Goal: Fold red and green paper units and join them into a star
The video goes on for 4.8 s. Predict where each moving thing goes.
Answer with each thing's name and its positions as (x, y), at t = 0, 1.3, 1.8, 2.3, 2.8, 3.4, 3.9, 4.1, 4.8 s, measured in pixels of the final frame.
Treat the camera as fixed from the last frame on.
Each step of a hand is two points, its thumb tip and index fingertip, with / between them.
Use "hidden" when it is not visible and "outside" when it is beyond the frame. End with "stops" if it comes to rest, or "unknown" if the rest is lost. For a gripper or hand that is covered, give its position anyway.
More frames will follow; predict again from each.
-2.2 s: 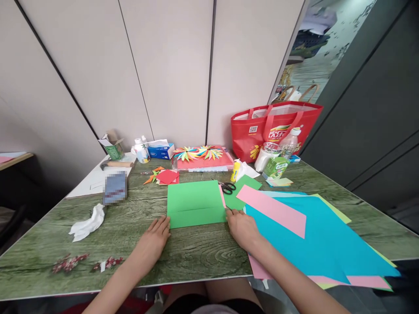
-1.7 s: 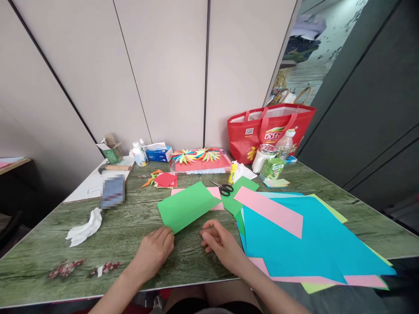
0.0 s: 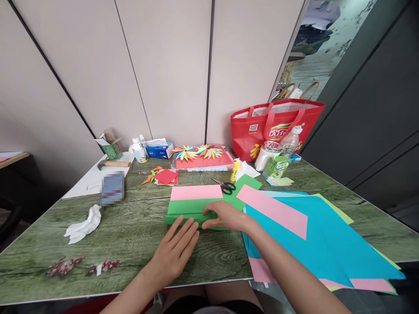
left hand: (189, 245)/(202, 235) (195, 238)/(196, 221) stops

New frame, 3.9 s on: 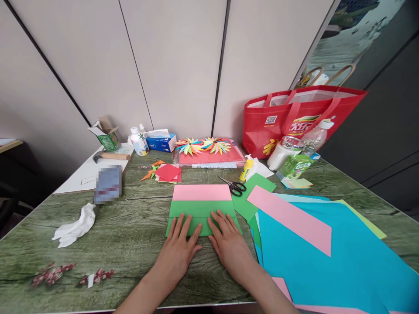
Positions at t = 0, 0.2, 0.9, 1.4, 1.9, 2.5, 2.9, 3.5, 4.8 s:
left hand: (199, 245)/(202, 226) (199, 245)/(202, 226) (198, 247)/(201, 227) (205, 268)/(201, 227) (207, 291)/(205, 231) (206, 294)/(210, 237) (207, 292)/(210, 236) (203, 295)/(206, 234) (185, 238)/(182, 239)
right hand: (210, 234)/(207, 221) (210, 234)/(207, 221) (210, 234)/(207, 221) (211, 228)/(207, 221) (210, 231)/(209, 233) (225, 231)/(222, 233) (241, 231)/(239, 231) (207, 245)/(206, 221) (213, 219)/(206, 198)

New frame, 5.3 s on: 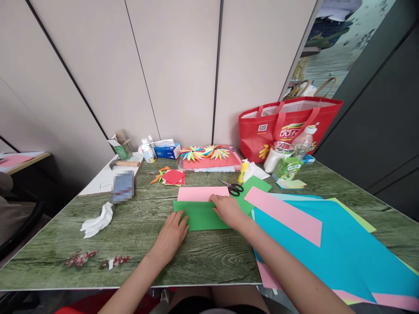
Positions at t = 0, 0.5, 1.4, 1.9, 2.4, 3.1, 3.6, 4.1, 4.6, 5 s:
green folded paper sheet: (204, 215) (203, 220) (200, 220) (206, 219) (205, 221) (208, 226) (206, 183) (204, 189) stops
pink folded paper sheet: (201, 194) (201, 194) (201, 194) (201, 194) (201, 194) (204, 198) (206, 214) (208, 220) stops
left hand: (187, 225)/(190, 219) (193, 228)/(199, 212) (194, 259)/(186, 218) (189, 261)/(192, 225) (189, 259)/(190, 224) (176, 210)/(186, 205) (177, 223)/(180, 224) (179, 218)/(177, 213) (173, 208)/(171, 193) (199, 247)/(204, 240)
right hand: (217, 207)/(211, 202) (210, 235)/(206, 218) (208, 248)/(212, 218) (208, 248)/(222, 217) (200, 246)/(201, 221) (223, 244)/(214, 221) (215, 186)/(210, 174) (206, 253)/(202, 243) (211, 247)/(211, 250) (203, 237)/(210, 240)

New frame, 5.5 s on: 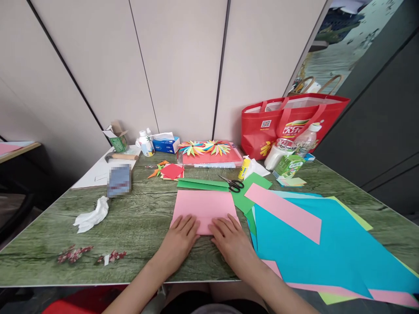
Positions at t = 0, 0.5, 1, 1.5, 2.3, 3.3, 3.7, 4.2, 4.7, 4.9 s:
left hand: (197, 235)/(201, 224) (193, 238)/(201, 227) (194, 241)/(200, 226) (188, 240)/(200, 228) (185, 243)/(200, 230) (184, 243)/(200, 229) (184, 243)/(200, 229) (204, 283)/(203, 230) (206, 292)/(204, 232) unknown
right hand: (215, 235)/(209, 227) (219, 241)/(209, 226) (221, 241)/(209, 223) (219, 243)/(207, 225) (219, 237)/(209, 226) (216, 236)/(209, 227) (216, 237)/(209, 227) (212, 242)/(210, 227) (209, 234)/(209, 229) (209, 229)/(210, 226)

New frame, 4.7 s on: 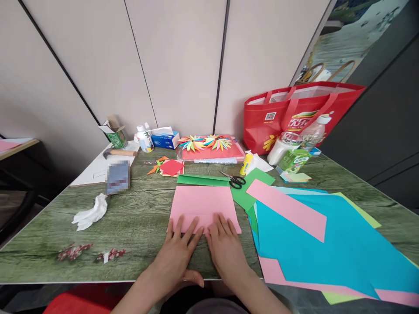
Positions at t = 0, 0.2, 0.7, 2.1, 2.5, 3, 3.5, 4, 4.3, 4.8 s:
pink folded paper sheet: (204, 208) (205, 208) (204, 210) (206, 210) (206, 210) (204, 238) (190, 239) (203, 224) (202, 224) (203, 214)
right hand: (210, 232)/(209, 227) (209, 226)/(210, 224) (234, 229)/(230, 227) (226, 242)/(215, 232) (222, 242)/(214, 235) (207, 262)/(196, 254) (193, 287)/(189, 262) (197, 280)/(199, 241) (210, 259)/(205, 233) (212, 225)/(211, 227)

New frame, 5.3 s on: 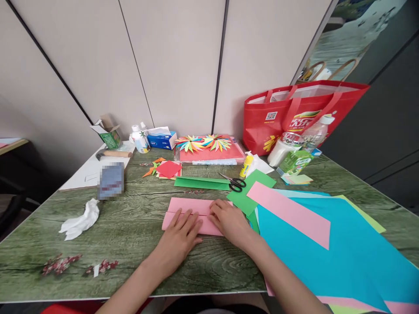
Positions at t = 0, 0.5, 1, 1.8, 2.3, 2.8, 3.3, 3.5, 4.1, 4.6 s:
left hand: (199, 238)/(203, 223) (195, 235)/(200, 220) (194, 231)/(201, 218) (195, 232)/(200, 217) (195, 232)/(199, 217) (195, 234)/(202, 219) (196, 236)/(202, 218) (201, 246)/(200, 217) (201, 250)/(200, 219) (203, 275)/(201, 222)
right hand: (211, 215)/(212, 215) (207, 237)/(208, 219) (210, 236)/(202, 218) (205, 237)/(206, 217) (207, 237)/(205, 219) stops

